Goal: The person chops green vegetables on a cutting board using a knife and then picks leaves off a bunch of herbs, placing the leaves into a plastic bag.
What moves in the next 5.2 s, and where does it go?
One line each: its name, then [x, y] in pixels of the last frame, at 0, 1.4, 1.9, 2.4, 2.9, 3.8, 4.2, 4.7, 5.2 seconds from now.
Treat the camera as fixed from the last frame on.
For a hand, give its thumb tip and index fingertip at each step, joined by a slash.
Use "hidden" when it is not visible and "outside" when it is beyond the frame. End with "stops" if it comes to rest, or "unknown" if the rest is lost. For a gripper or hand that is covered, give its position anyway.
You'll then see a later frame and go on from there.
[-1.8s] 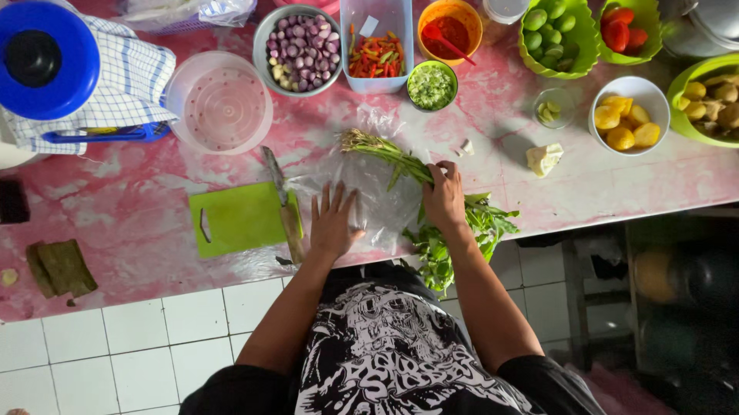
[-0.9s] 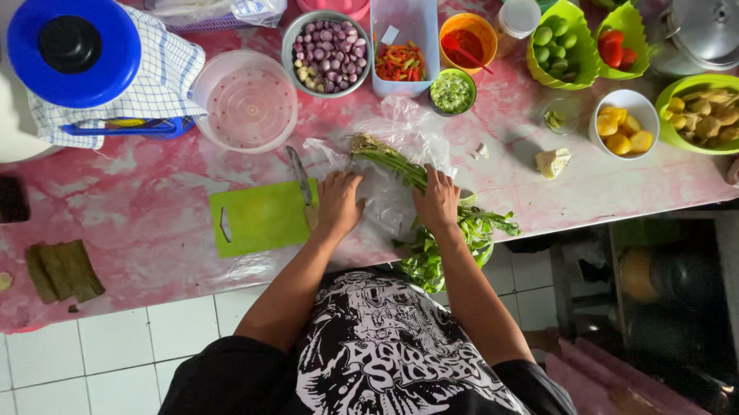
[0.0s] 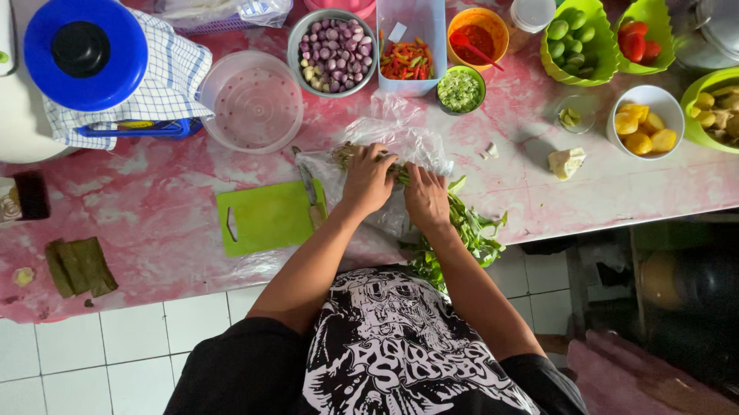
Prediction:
left hand: [392, 176]/[393, 155] [385, 170]/[392, 170] [378, 169]/[396, 167] [380, 173]/[389, 173] [388, 174]/[384, 172] [375, 172]/[386, 170] [371, 171]/[374, 164] [370, 174]/[361, 175] [371, 168]/[376, 166]
right hand: [408, 185]/[408, 162] [399, 192]/[415, 165] [397, 193]/[411, 174] [394, 199]/[404, 182] [397, 196]/[407, 181] [396, 198]/[406, 182] [395, 194]/[404, 178] [386, 184]/[394, 169] [387, 188]/[397, 172]

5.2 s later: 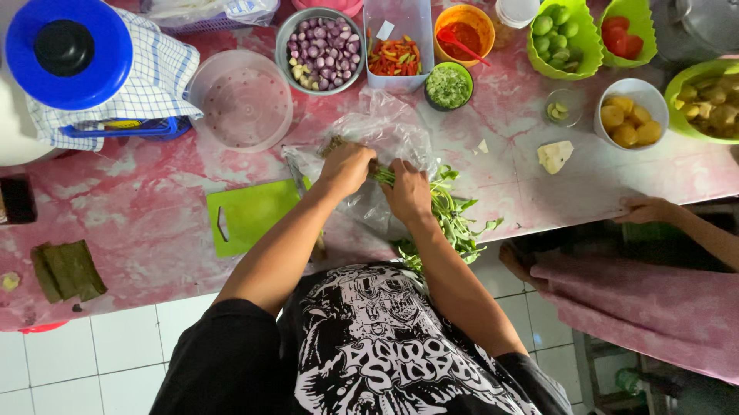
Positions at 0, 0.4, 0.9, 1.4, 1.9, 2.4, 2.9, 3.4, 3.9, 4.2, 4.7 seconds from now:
bunch of leafy water spinach: [427, 199] [428, 202] [430, 200] [426, 202] [424, 202] [422, 200] [416, 209] [417, 208] [421, 211] [417, 212] [409, 217]
left hand: [365, 165]/[370, 164] [365, 172]/[365, 167] [375, 166]/[381, 143] [384, 170]/[381, 162] [374, 176]/[371, 168] [385, 178]/[382, 172] [379, 176]/[374, 173] [376, 179]/[374, 172] [381, 182]/[376, 173] [377, 184]/[377, 175] [372, 184]/[371, 177]

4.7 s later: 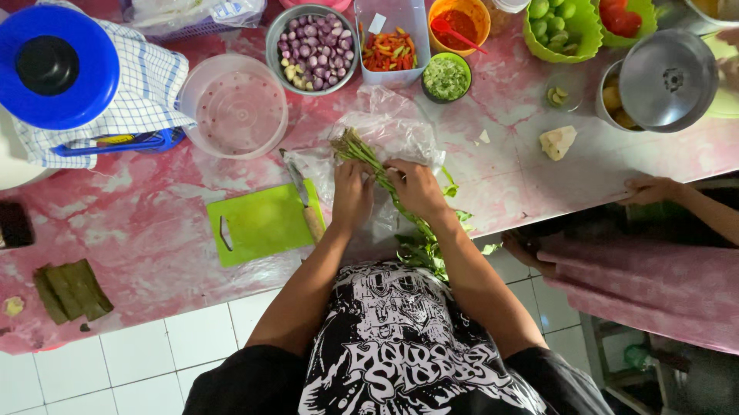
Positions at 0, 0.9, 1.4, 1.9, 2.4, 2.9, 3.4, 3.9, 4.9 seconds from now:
thin tan tie strip: hidden hidden [376, 164] [376, 165] [376, 163] [371, 160] [379, 168] [373, 167] [361, 165]
left hand: [371, 179]/[370, 172] [369, 175]/[368, 167] [372, 177]/[371, 161] [377, 179]/[375, 163] [371, 170]/[371, 164] [372, 171]/[371, 164] [374, 175]/[375, 168] [379, 170]/[387, 162] [374, 158]/[374, 160]
right hand: [388, 171]/[385, 163] [382, 164]/[378, 158] [387, 168]/[384, 158] [383, 166]/[382, 162] [385, 169]/[382, 161] [382, 165]/[382, 149] [388, 161]/[391, 146] [387, 192]/[396, 177] [393, 192]/[400, 171]

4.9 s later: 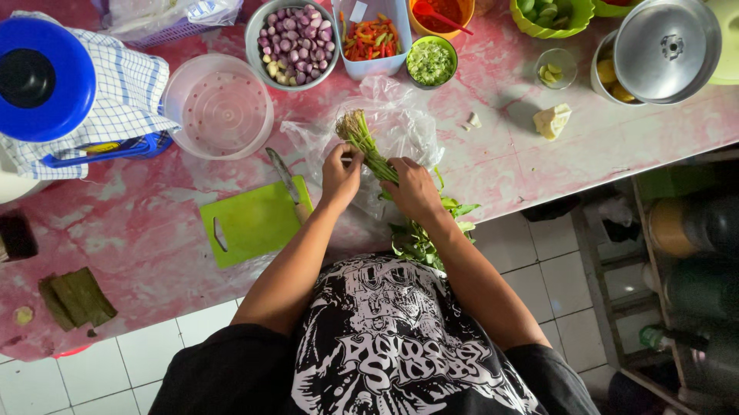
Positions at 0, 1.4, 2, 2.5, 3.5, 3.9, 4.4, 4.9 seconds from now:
bunch of leafy water spinach: [411, 198] [416, 202] [412, 202] [394, 203] [395, 197] [411, 193] [421, 190] [454, 190]
thin tan tie strip: [350, 159] [364, 165] [365, 160] [369, 160] [341, 159] [325, 158] [332, 169] [327, 166]
left hand: [363, 151]/[363, 154] [369, 172]/[369, 168] [366, 167]/[368, 159] [366, 164]/[363, 147] [353, 164]/[353, 160] [339, 163]/[338, 163] [333, 169]/[329, 169] [325, 166]/[325, 162]
right hand: [383, 184]/[389, 163] [390, 186]/[393, 167] [386, 178]/[390, 159] [377, 160]/[377, 156] [396, 146]/[412, 132] [394, 183]/[398, 157] [415, 171]/[419, 151] [452, 174]/[457, 151]

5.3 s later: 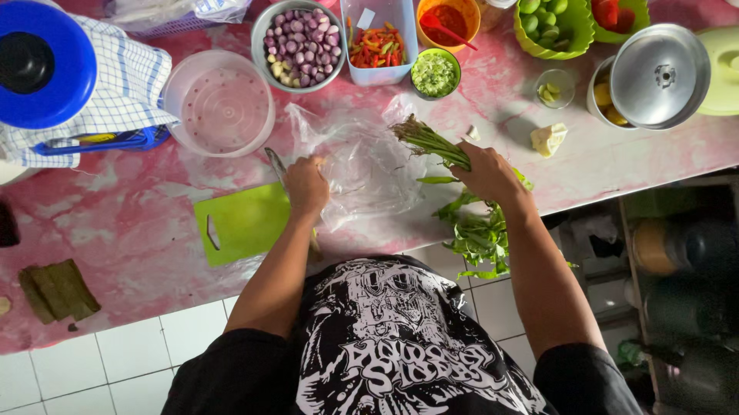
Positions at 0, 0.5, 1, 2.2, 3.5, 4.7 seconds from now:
bunch of leafy water spinach: [478, 184] [470, 186] [463, 178] stops
clear plastic bag: [361, 166] [349, 163] [335, 150] [335, 150] [335, 150] [343, 159]
thin tan tie strip: [324, 159] [350, 165] [378, 172] [359, 166] [397, 167] [394, 166]
small white garlic peel scrap: [472, 133] [472, 133] [464, 135] [381, 173] hidden hidden
left hand: [322, 169]/[324, 163] [390, 175]/[391, 153] [377, 198]/[378, 170] [380, 160]/[379, 156] [394, 173]/[394, 171] [317, 132]/[303, 111]
right hand: [452, 170]/[458, 157] [445, 167]/[452, 151] [454, 144]/[463, 122] [385, 166]/[380, 162] [408, 160]/[413, 161] [395, 172]/[396, 166]

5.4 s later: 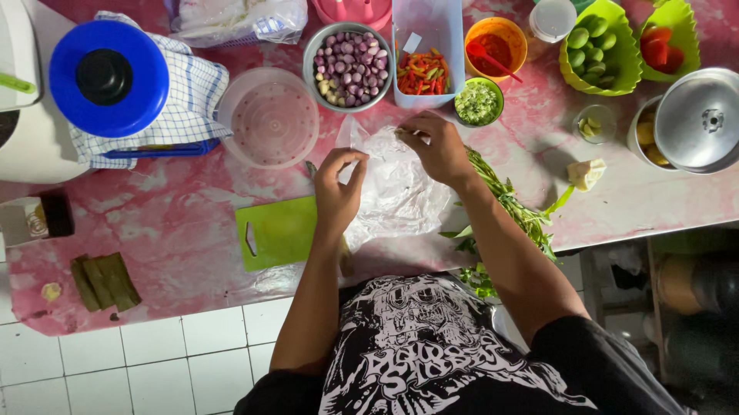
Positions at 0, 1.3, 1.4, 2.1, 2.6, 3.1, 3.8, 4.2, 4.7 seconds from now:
clear plastic bag: [390, 188] [385, 201] [391, 202] [401, 206] [393, 205] [389, 207] [383, 201] [393, 204] [381, 199]
thin tan tie strip: [403, 131] hidden hidden hidden hidden hidden [388, 189] [403, 177] [389, 186]
left hand: [362, 162]/[362, 156] [332, 174]/[328, 162] [333, 173]/[333, 161] [335, 176]/[337, 176] [354, 175]/[356, 165] [357, 176]/[350, 170] [360, 159]/[363, 168] [346, 177]/[349, 173] [336, 170]/[347, 173]
right hand: [401, 135]/[402, 129] [446, 194]/[469, 157] [449, 190]/[462, 165] [451, 186]/[446, 185] [406, 229]/[412, 174] [417, 202]/[419, 207] [406, 190]/[414, 188] [447, 176]/[439, 169] [440, 195]/[431, 187]

